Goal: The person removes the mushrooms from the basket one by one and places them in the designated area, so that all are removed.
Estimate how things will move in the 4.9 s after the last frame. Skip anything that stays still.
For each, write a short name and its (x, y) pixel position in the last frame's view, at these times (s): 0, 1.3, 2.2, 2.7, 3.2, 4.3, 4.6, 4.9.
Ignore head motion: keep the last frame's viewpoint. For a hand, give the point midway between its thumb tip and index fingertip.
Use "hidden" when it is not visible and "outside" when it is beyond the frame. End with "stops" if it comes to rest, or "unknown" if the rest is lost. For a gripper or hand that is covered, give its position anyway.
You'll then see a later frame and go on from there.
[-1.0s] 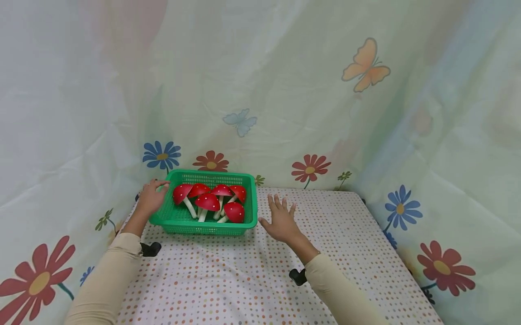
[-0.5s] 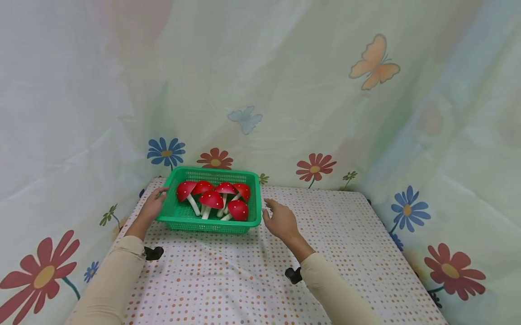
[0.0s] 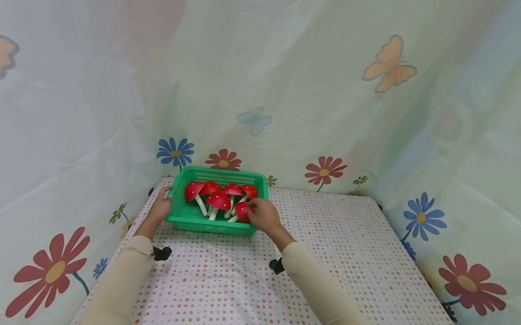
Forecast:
red-capped toy mushroom: (217, 205) (217, 205) (218, 199) (220, 199) (234, 185) (284, 193) (281, 197) (279, 200)
right hand: (258, 208) (240, 206) (239, 198) (243, 194) (260, 181) (307, 191) (303, 195) (301, 197)

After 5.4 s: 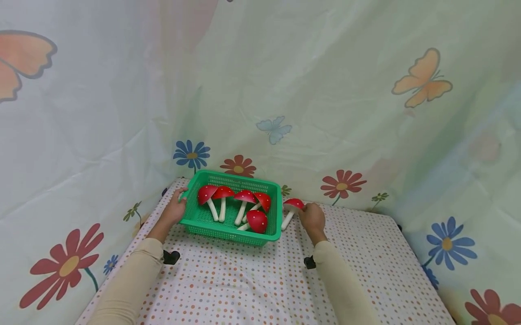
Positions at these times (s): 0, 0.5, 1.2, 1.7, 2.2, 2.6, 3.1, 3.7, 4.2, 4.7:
red-capped toy mushroom: (254, 223) (254, 223) (254, 223) (254, 223) (251, 222) (249, 217) (252, 213) (253, 211) (255, 210) (282, 198)
right hand: (314, 213) (311, 216) (309, 210) (274, 218) (269, 226) (270, 218) (273, 210) (273, 214) (278, 208) (308, 199)

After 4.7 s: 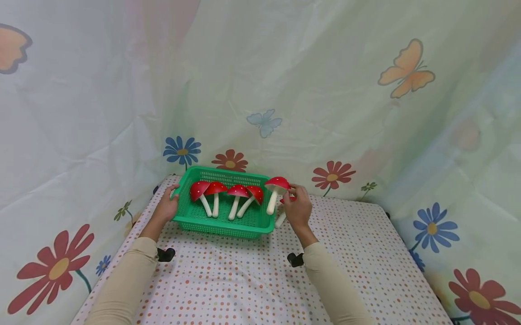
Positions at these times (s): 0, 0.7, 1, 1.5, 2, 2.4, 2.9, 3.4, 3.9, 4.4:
red-capped toy mushroom: (276, 190) (313, 207) (312, 212) (312, 216) stops
right hand: (301, 191) (336, 208) (332, 213) (331, 221) (332, 219) (311, 208) (275, 197) (256, 194) stops

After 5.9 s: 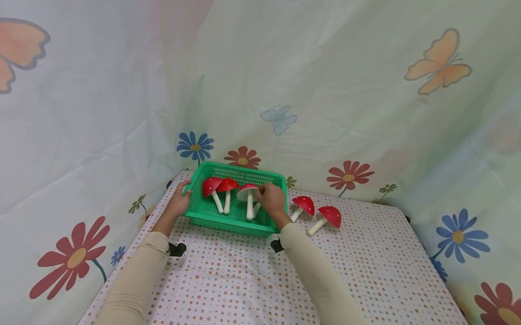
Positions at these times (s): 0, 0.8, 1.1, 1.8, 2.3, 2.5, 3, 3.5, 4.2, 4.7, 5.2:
pinkish-red toy mushroom: (249, 197) (282, 193) (297, 191) (354, 212) (357, 222) (356, 225) stops
right hand: (270, 192) (303, 187) (320, 187) (380, 212) (383, 221) (382, 224) (380, 232) (384, 232) (325, 199) (280, 189) (279, 193)

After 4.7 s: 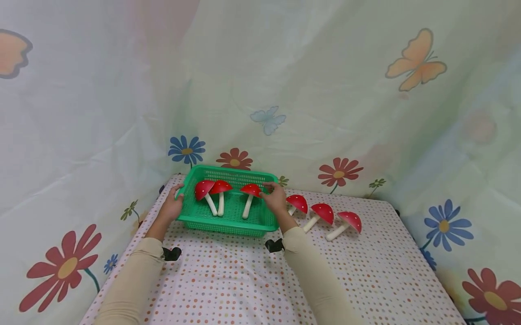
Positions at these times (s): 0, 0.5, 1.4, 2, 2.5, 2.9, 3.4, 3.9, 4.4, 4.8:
red-capped toy mushroom: (250, 196) (250, 196) (250, 195) (244, 200) (241, 199) (242, 198) (251, 190) (277, 185) (297, 213) (291, 223)
right hand: (273, 189) (272, 193) (271, 196) (262, 196) (257, 197) (260, 196) (273, 187) (303, 188) (324, 217) (317, 228)

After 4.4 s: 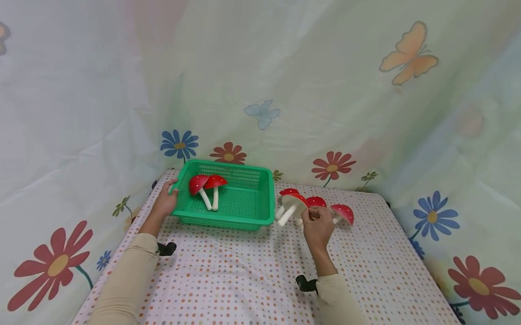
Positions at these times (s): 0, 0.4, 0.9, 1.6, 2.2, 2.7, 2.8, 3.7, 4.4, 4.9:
red-capped toy mushroom: (292, 207) (287, 217) (283, 224) (282, 229) (286, 227) stops
right hand: (319, 211) (311, 221) (305, 225) (306, 235) (283, 210) (235, 192) (232, 190) (230, 186) (233, 185) (235, 186)

